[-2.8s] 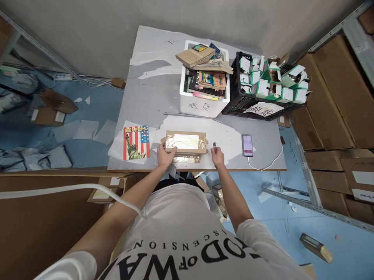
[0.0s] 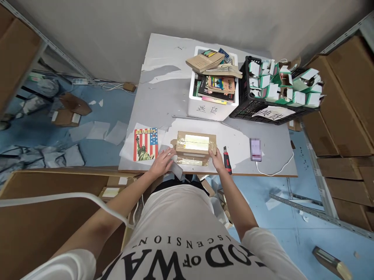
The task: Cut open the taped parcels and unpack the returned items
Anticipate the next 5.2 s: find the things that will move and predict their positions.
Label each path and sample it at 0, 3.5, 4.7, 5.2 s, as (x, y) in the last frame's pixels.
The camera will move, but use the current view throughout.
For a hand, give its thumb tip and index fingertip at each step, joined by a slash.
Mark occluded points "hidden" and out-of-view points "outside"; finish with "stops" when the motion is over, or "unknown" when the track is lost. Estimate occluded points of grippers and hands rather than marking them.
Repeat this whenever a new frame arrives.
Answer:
taped cardboard parcel with loose flaps: (195, 147) (242, 232) hidden hidden
white wrapping sheet: (131, 146) (131, 146) (147, 145) (206, 183)
left hand: (172, 161)/(176, 154) (225, 216)/(228, 206) (150, 160)/(142, 152) (198, 197)/(202, 189)

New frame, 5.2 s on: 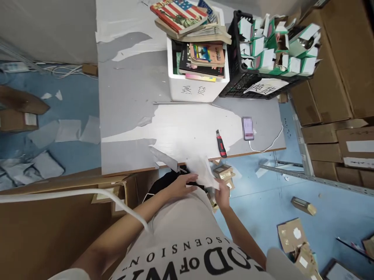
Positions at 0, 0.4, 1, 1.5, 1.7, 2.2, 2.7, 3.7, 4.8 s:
white wrapping sheet: (202, 170) (229, 191) (225, 174) stops
left hand: (196, 189)/(200, 180) (179, 174)/(177, 168) (155, 183)/(151, 181) (151, 191)/(148, 189) (143, 196)/(141, 193) (109, 245)/(112, 237) (116, 250)/(119, 243) (122, 197)/(116, 194) (113, 207)/(110, 208)
right hand: (216, 186)/(212, 181) (231, 200)/(228, 196) (242, 137)/(249, 133) (240, 131)/(247, 127) (221, 128)/(226, 119) (91, 208)/(86, 207) (105, 210)/(107, 206) (132, 186)/(134, 184) (113, 205)/(112, 200)

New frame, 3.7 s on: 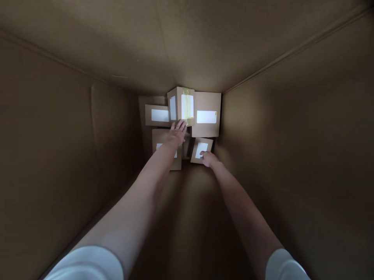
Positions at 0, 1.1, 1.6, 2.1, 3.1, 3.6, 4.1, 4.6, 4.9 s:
cardboard parcel with yellowish tape and white labels: (182, 106) (175, 107) (170, 140) outside hidden outside outside outside outside
left hand: (184, 140)/(187, 127) (169, 126)/(166, 118) (168, 162)/(162, 158) unknown
right hand: (201, 158)/(200, 155) (175, 129)/(180, 123) (184, 157)/(188, 153) unknown

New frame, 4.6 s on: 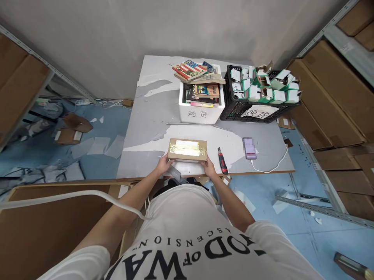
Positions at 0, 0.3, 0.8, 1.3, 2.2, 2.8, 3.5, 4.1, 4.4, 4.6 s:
cardboard parcel with yellowish tape and white labels: (188, 149) (189, 149) (192, 156) (192, 156) (193, 154) (192, 153) (192, 152) (193, 156) stops
left hand: (176, 160)/(175, 154) (175, 160)/(174, 156) (180, 157)/(178, 154) (173, 162)/(172, 159) (175, 156)/(175, 160) (174, 152)/(175, 158) (178, 163)/(178, 159) (178, 155)/(175, 163) (174, 161)/(174, 162) (180, 172)/(178, 165)
right hand: (201, 163)/(202, 153) (205, 161)/(203, 155) (209, 153)/(205, 155) (212, 164)/(211, 158) (209, 153)/(211, 156) (210, 151)/(209, 154) (207, 161)/(207, 155) (208, 154)/(210, 158) (213, 158)/(211, 159) (208, 169)/(209, 161)

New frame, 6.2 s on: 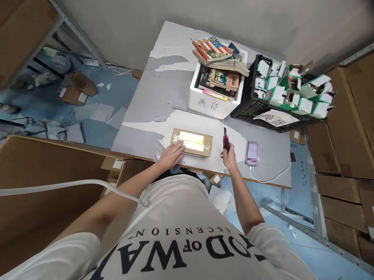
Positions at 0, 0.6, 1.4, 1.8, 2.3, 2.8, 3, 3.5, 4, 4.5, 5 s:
red and black utility knife: (226, 142) (179, 141) (219, 149) (228, 152) (220, 154) (222, 156) (217, 169) (231, 164) (220, 136) (223, 135) (216, 168)
left hand: (183, 154)/(185, 146) (179, 153)/(187, 148) (178, 153)/(186, 149) (183, 154)/(187, 146) (189, 155)/(190, 133) (189, 155)/(190, 134) (189, 155)/(189, 133) (185, 140)/(181, 125) (179, 141)/(177, 140) (185, 154)/(180, 151) (195, 120)/(194, 117)
right hand: (223, 150)/(224, 141) (196, 144)/(182, 141) (234, 154)/(216, 148) (232, 159)/(230, 149) (219, 160)/(221, 151) (223, 165)/(222, 154) (220, 173)/(219, 163) (229, 168)/(228, 164) (219, 134)/(219, 136) (219, 137)/(220, 136) (211, 171)/(211, 167)

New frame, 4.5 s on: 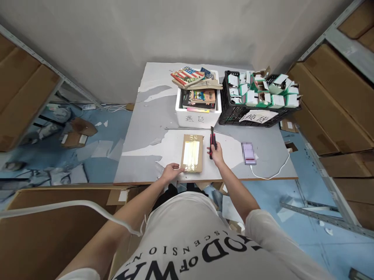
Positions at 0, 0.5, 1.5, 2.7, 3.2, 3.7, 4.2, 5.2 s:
red and black utility knife: (212, 142) (218, 170) (204, 150) hidden (204, 186) (211, 164) (197, 170) (197, 170)
left hand: (184, 169)/(179, 166) (186, 135)/(186, 132) (176, 159)/(173, 146) unknown
right hand: (211, 145)/(212, 144) (211, 179)/(211, 175) (215, 159)/(217, 154) unknown

